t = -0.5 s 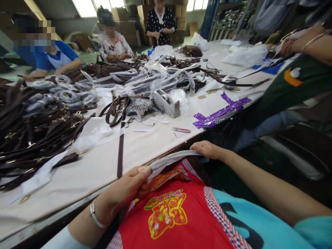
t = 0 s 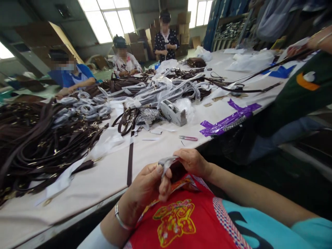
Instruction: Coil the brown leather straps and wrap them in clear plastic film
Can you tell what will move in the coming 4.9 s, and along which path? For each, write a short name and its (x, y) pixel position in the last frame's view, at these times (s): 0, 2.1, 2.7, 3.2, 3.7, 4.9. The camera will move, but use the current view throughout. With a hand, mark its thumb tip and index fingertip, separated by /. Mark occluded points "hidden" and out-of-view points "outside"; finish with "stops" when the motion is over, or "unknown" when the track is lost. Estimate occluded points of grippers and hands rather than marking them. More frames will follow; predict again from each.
brown leather strap in clear film: (168, 163) (150, 134) (173, 158) (161, 150) (168, 156) (170, 163)
left hand: (163, 167)/(170, 176) (134, 137)/(141, 148) (168, 160)/(164, 165) (164, 155)/(162, 159) (167, 158)/(164, 163) (172, 165)/(171, 160)

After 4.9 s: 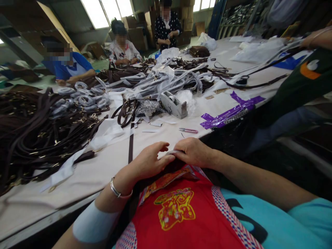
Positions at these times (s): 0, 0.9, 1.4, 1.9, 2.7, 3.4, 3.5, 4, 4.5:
brown leather strap in clear film: (170, 154) (175, 156) (179, 163) (152, 136) (158, 143) (145, 130) (142, 130) (163, 144) (167, 143)
left hand: (172, 155)/(171, 151) (175, 165)/(174, 177) (181, 170)/(176, 180) (132, 129)/(133, 126) (158, 150)/(159, 147) (131, 126)/(136, 131) (126, 123)/(131, 123) (165, 152)/(165, 150) unknown
right hand: (174, 153)/(178, 156) (182, 153)/(173, 150) (182, 165)/(179, 166) (178, 157)/(184, 163) (192, 141)/(191, 149) (173, 154)/(170, 154) (170, 162)/(171, 165) (191, 135)/(192, 142) (182, 143)/(183, 152)

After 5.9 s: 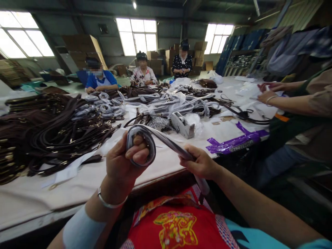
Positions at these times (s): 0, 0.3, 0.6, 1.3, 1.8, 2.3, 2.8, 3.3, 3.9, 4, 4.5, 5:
brown leather strap in clear film: (145, 140) (136, 133) (129, 128) (173, 165) (167, 164) (166, 164) (177, 186) (176, 191) (177, 196) (176, 196) (171, 202) (162, 186)
left hand: (129, 133)/(135, 143) (117, 126)/(124, 127) (110, 117)/(120, 118) (171, 172)/(166, 180) (159, 154)/(165, 169) (155, 154)/(165, 165) (179, 187)/(180, 194) (174, 193)/(176, 198) (174, 196)/(174, 205) (174, 196)/(173, 205) (176, 196)/(173, 208) (159, 186)/(165, 191)
right hand: (181, 164)/(182, 160) (183, 161)/(178, 161) (173, 173)/(179, 179) (191, 157)/(190, 154) (179, 168)/(170, 166) (170, 164)/(168, 169) (180, 188)/(182, 185) (179, 194)/(180, 189) (183, 202)/(177, 189) (183, 200)/(176, 188) (175, 205)/(177, 195) (172, 148)/(171, 149)

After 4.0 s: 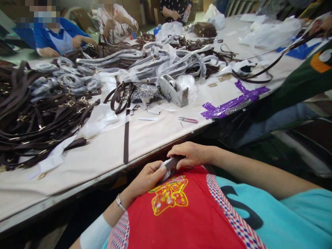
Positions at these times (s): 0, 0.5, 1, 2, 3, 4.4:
brown leather strap in clear film: (170, 167) (165, 172) (154, 160) (138, 152) (147, 144) (161, 169)
small white paper strip: hidden hidden hidden (143, 117) (151, 147) (163, 165)
left hand: (167, 168)/(167, 174) (169, 168)/(167, 177) (150, 162)/(158, 163) (133, 148)/(139, 151) (145, 144)/(148, 146) (168, 170)/(167, 176)
right hand: (176, 170)/(169, 160) (169, 173)/(171, 164) (163, 120)/(161, 121) (148, 118)/(152, 124) (155, 147)/(156, 146) (163, 166)/(162, 162)

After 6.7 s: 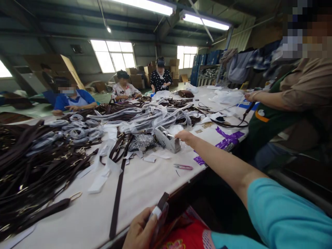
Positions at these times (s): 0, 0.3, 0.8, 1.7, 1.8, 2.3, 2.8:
brown leather strap in clear film: (161, 211) (162, 213) (145, 196) (148, 194) (148, 194) (148, 195) (151, 195)
small white paper strip: (156, 212) (157, 212) (144, 197) (146, 196) (146, 196) (147, 194) (145, 193)
left hand: (160, 214)/(164, 216) (160, 213)/(164, 214) (146, 199)/(149, 199) (149, 201)/(152, 202) (148, 201)/(152, 202) (148, 198)/(153, 195) (146, 194)/(151, 190)
right hand: (174, 133)/(175, 133) (177, 141)/(178, 144) (174, 155)/(174, 157) (146, 196)/(155, 201) (147, 196)/(155, 201) (150, 198)/(151, 200) (149, 197)/(151, 200)

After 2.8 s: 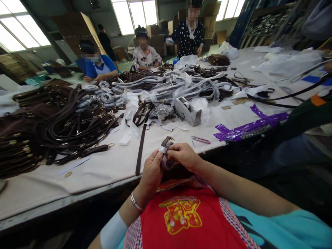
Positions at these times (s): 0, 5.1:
right hand: (166, 153)/(167, 156) (268, 70)/(267, 75)

